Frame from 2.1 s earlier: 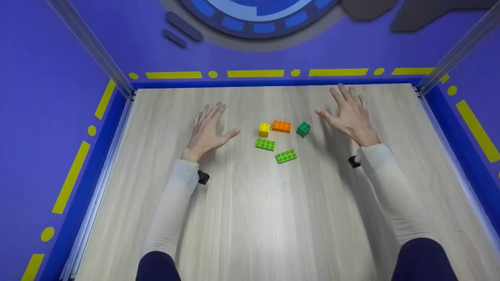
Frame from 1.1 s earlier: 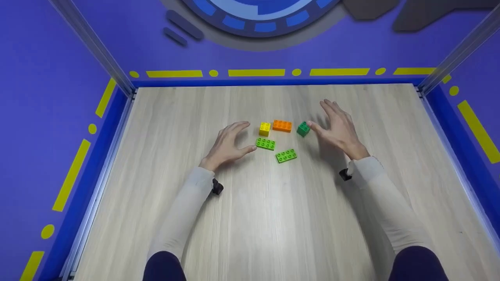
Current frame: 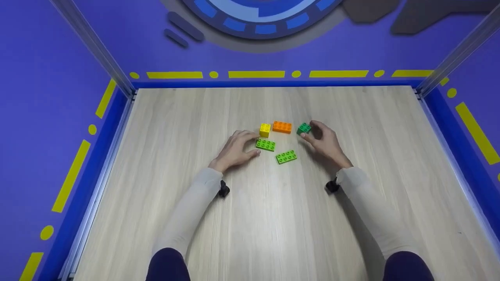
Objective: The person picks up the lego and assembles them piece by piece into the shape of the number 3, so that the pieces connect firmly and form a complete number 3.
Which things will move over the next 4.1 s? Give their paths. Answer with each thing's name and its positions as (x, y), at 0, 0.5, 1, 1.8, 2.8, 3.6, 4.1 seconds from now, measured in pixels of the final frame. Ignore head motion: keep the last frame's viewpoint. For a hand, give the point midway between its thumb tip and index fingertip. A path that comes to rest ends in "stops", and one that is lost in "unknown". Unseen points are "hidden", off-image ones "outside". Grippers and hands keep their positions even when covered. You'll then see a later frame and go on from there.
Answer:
light green flat lego plate: (266, 145) (266, 145) (266, 146) (263, 155) (267, 168) (270, 173) (271, 175)
dark green square lego brick: (304, 130) (304, 129) (304, 129) (303, 131) (303, 136) (297, 147) (292, 154)
left hand: (262, 146) (265, 146) (266, 147) (264, 157) (267, 170) (271, 177) (271, 178)
right hand: (309, 131) (309, 131) (308, 131) (308, 131) (308, 137) (302, 148) (298, 155)

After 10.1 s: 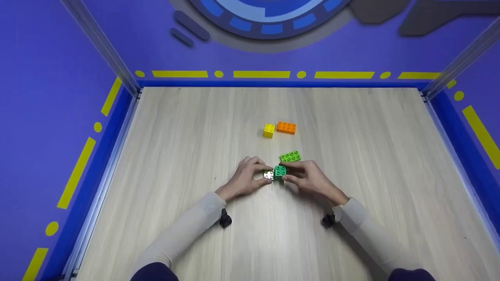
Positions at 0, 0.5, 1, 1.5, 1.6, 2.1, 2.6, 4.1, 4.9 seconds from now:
right hand: (284, 173) (289, 159) (291, 146) (296, 134) (296, 132) (295, 129) (293, 127) (291, 130) (290, 131)

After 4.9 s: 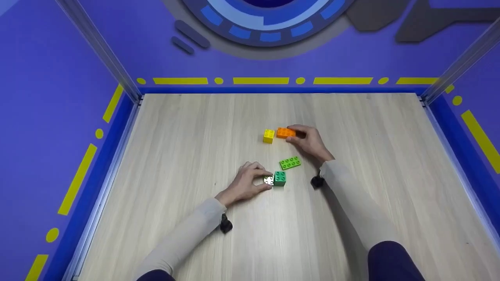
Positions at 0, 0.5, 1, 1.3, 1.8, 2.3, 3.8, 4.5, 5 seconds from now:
orange rectangular lego brick: (286, 133) (287, 133) (289, 133) (289, 133) (291, 135) (292, 136) (290, 144) (287, 151) (284, 155)
right hand: (290, 136) (292, 135) (293, 135) (294, 136) (296, 137) (296, 138) (295, 147) (291, 154) (289, 159)

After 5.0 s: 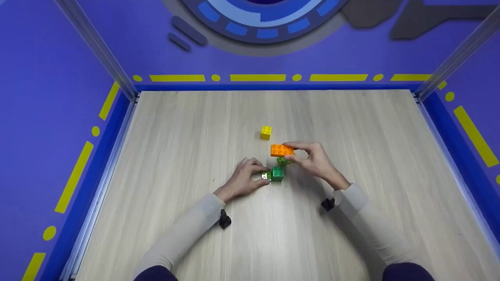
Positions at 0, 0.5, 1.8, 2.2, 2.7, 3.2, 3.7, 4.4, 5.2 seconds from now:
orange rectangular lego brick: (282, 151) (279, 155) (274, 166) (274, 167) stops
right hand: (286, 154) (283, 159) (277, 169) stops

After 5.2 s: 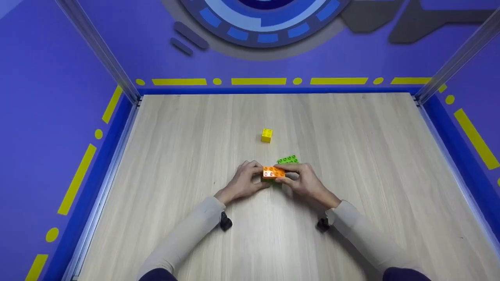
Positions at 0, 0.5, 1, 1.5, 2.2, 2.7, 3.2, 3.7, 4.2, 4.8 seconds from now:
left hand: (272, 181) (271, 181) (272, 176) (273, 176) (267, 164) (264, 148) (265, 139) (269, 136) stops
right hand: (278, 175) (277, 175) (281, 167) (282, 164) (278, 175) stops

